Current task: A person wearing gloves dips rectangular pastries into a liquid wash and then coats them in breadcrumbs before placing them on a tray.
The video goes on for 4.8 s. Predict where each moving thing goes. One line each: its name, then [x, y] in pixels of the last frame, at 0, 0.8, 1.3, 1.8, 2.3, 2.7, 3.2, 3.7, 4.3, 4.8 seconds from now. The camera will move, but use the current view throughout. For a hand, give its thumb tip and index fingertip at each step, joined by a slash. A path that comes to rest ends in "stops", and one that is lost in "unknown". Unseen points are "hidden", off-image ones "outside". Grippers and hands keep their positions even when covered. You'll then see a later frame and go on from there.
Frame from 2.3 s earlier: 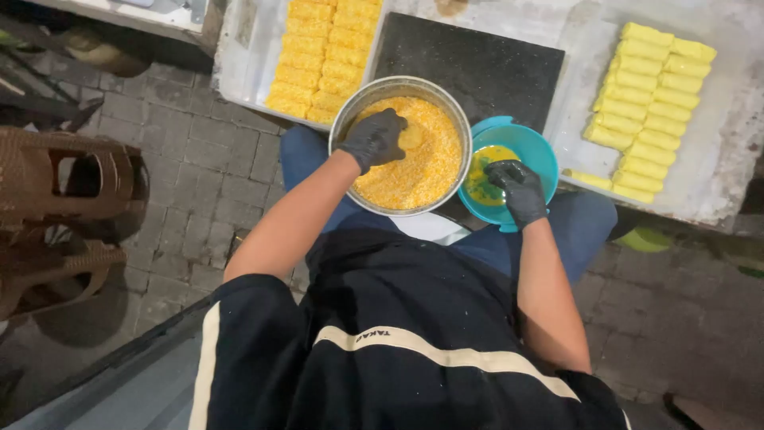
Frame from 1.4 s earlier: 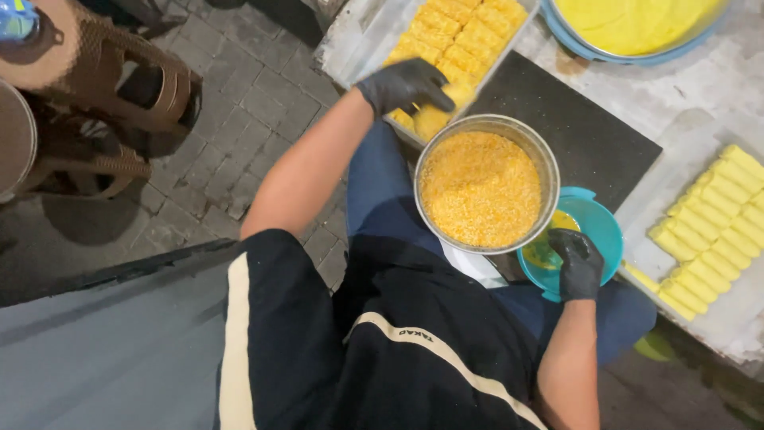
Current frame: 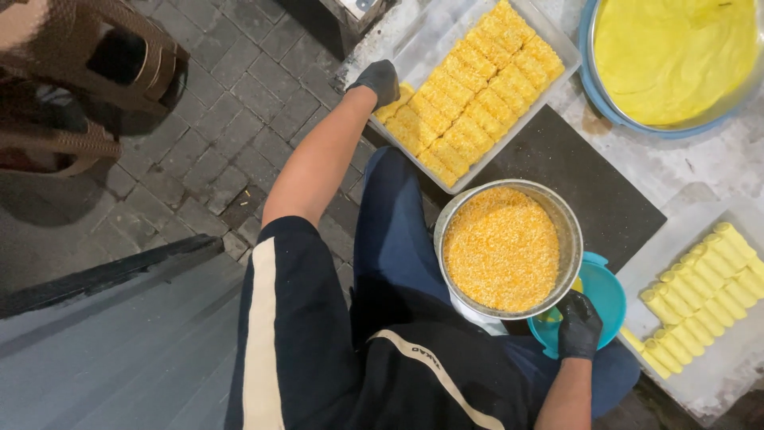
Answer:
rolled yellow pastry: [660, 307] [660, 307] [660, 307] [660, 307] [651, 311] [660, 317] [627, 329] [548, 278] [563, 274] [565, 286]
left hand: [396, 91]/[388, 96] [362, 93]/[363, 80] [462, 140]/[441, 139] [520, 292]/[523, 287] [525, 294]/[522, 293] [517, 291]/[513, 288] [511, 285]/[508, 279] [513, 286]/[511, 285] stops
right hand: [561, 299]/[568, 292] [562, 293]/[571, 285] [600, 308]/[605, 301] [641, 315]/[662, 298] [642, 305]/[646, 295] [655, 311]/[669, 304] [612, 325]/[626, 305] [541, 292]/[559, 273] [562, 287]/[571, 274] [571, 286]/[575, 283]

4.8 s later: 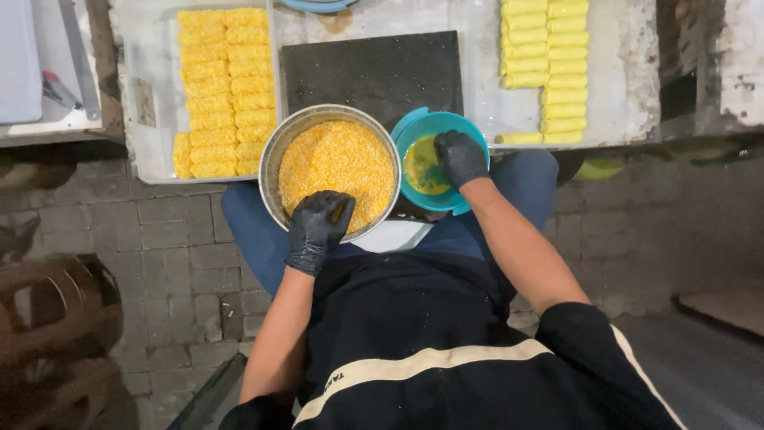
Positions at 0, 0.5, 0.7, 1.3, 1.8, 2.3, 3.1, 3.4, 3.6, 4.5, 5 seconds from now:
rolled yellow pastry: [434, 153] [429, 152] [431, 154] [424, 166] [441, 157] [444, 147] [356, 174] [335, 191] [335, 191] [338, 197] [347, 172]
left hand: [353, 201]/[349, 202] [354, 200]/[348, 202] [352, 200]/[347, 201] [348, 200]/[344, 202] [347, 199]/[345, 200] [351, 200]/[346, 201] [313, 139]/[313, 135] [336, 132]/[330, 127] [353, 136]/[351, 139] [344, 230]/[355, 181] [365, 198]/[351, 154]
right hand: [438, 149]/[439, 144] [439, 151]/[434, 146] [432, 161]/[435, 143] [419, 176]/[417, 162] [430, 170]/[429, 145] [446, 152]/[449, 133] [359, 175]/[351, 171] [372, 206]/[365, 201] [428, 170]/[423, 170] stops

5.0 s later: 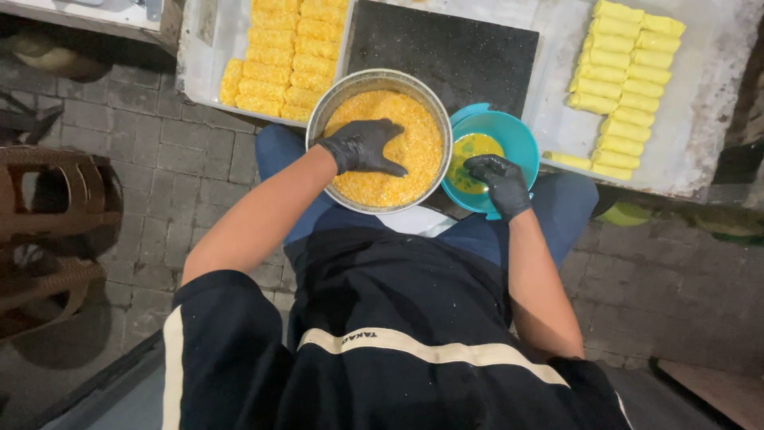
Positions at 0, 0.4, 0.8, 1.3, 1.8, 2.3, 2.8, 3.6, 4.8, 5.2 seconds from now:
rolled yellow pastry: [394, 147] [396, 146] [393, 144] [394, 145] [384, 129] [395, 141] [395, 131] [394, 115] hidden hidden
left hand: [406, 178]/[401, 131] [409, 179]/[401, 132] [403, 179]/[399, 128] [417, 172]/[399, 143] [386, 150]/[391, 114] [393, 172]/[393, 124] [384, 137]/[392, 103] [394, 133]/[385, 109] [216, 73]/[225, 76] [215, 56]/[219, 70]

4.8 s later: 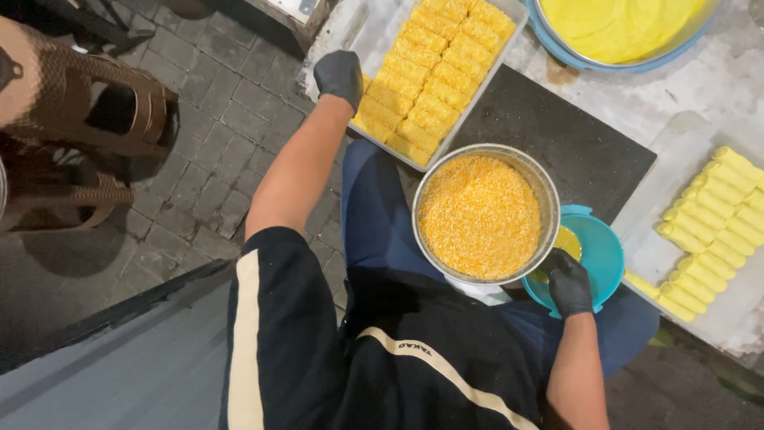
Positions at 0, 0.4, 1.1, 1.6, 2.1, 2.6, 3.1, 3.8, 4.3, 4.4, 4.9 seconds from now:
rolled yellow pastry: [680, 238] [680, 238] [680, 238] [680, 238] [680, 238] [668, 245] [686, 266] [574, 251] [549, 248] [557, 246] [552, 251]
left hand: [342, 81]/[350, 88] [347, 66]/[345, 79] [344, 77]/[363, 70] [365, 78]/[376, 67] [488, 232]/[498, 212] [487, 229]/[491, 220] [497, 230]/[498, 225] [492, 228]/[488, 227] stops
right hand: [548, 262]/[545, 252] [547, 261]/[546, 253] [548, 265]/[544, 253] [553, 262]/[564, 254] [675, 256]/[689, 247] [659, 246]/[668, 231] [686, 257]/[690, 245] [551, 258]/[579, 243] [557, 253]/[560, 242] [563, 250]/[571, 237] [547, 260]/[557, 246]

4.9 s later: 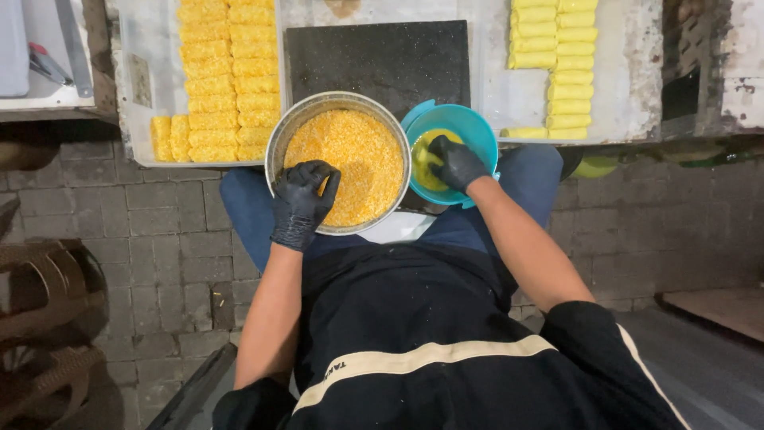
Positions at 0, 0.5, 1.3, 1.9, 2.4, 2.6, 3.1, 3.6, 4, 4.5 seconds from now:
rolled yellow pastry: [430, 156] [434, 149] [432, 148] [431, 160] [449, 148] [440, 153] [476, 141] [476, 139] [476, 138] [343, 154]
left hand: [338, 172]/[332, 175] [339, 171]/[333, 173] [338, 172]/[333, 174] [337, 171]/[332, 174] [336, 172]/[331, 175] [335, 172]/[331, 174] [335, 171]/[331, 174] [331, 170]/[328, 170] [323, 165]/[324, 165] [290, 157]/[296, 145]
right hand: [431, 166]/[433, 150] [446, 157]/[446, 144] [438, 160]/[439, 140] [427, 161]/[427, 150] [439, 165]/[441, 139] [433, 166]/[430, 145] [482, 140]/[481, 124] [483, 132]/[486, 127] [490, 127]/[487, 127] [339, 166]/[334, 154]

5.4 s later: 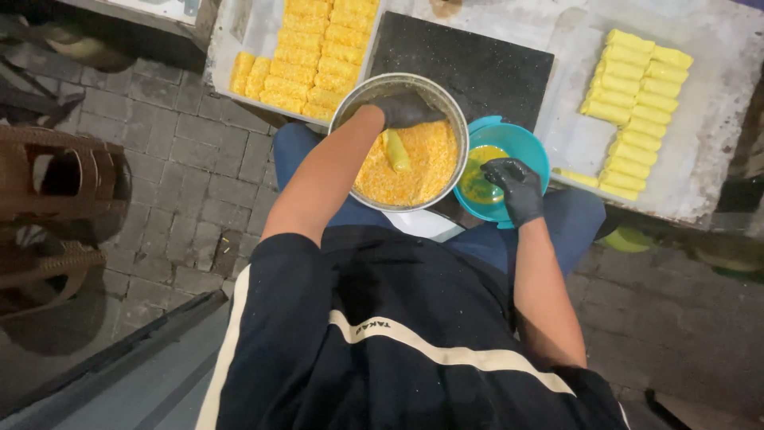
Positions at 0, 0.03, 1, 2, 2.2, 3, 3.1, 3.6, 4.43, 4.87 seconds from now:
rolled yellow pastry: [395, 149] [395, 149] [394, 148] [401, 158] [401, 148] [410, 151] [409, 146] [412, 151] [390, 134] [392, 126]
left hand: [444, 120]/[438, 105] [447, 124]/[440, 110] [377, 180]/[369, 141] [398, 183]/[386, 134] [386, 180]/[415, 113] [416, 175]/[407, 139] [422, 170]/[413, 136] [425, 173]/[414, 140] [396, 142]/[399, 110] [399, 142]/[396, 107]

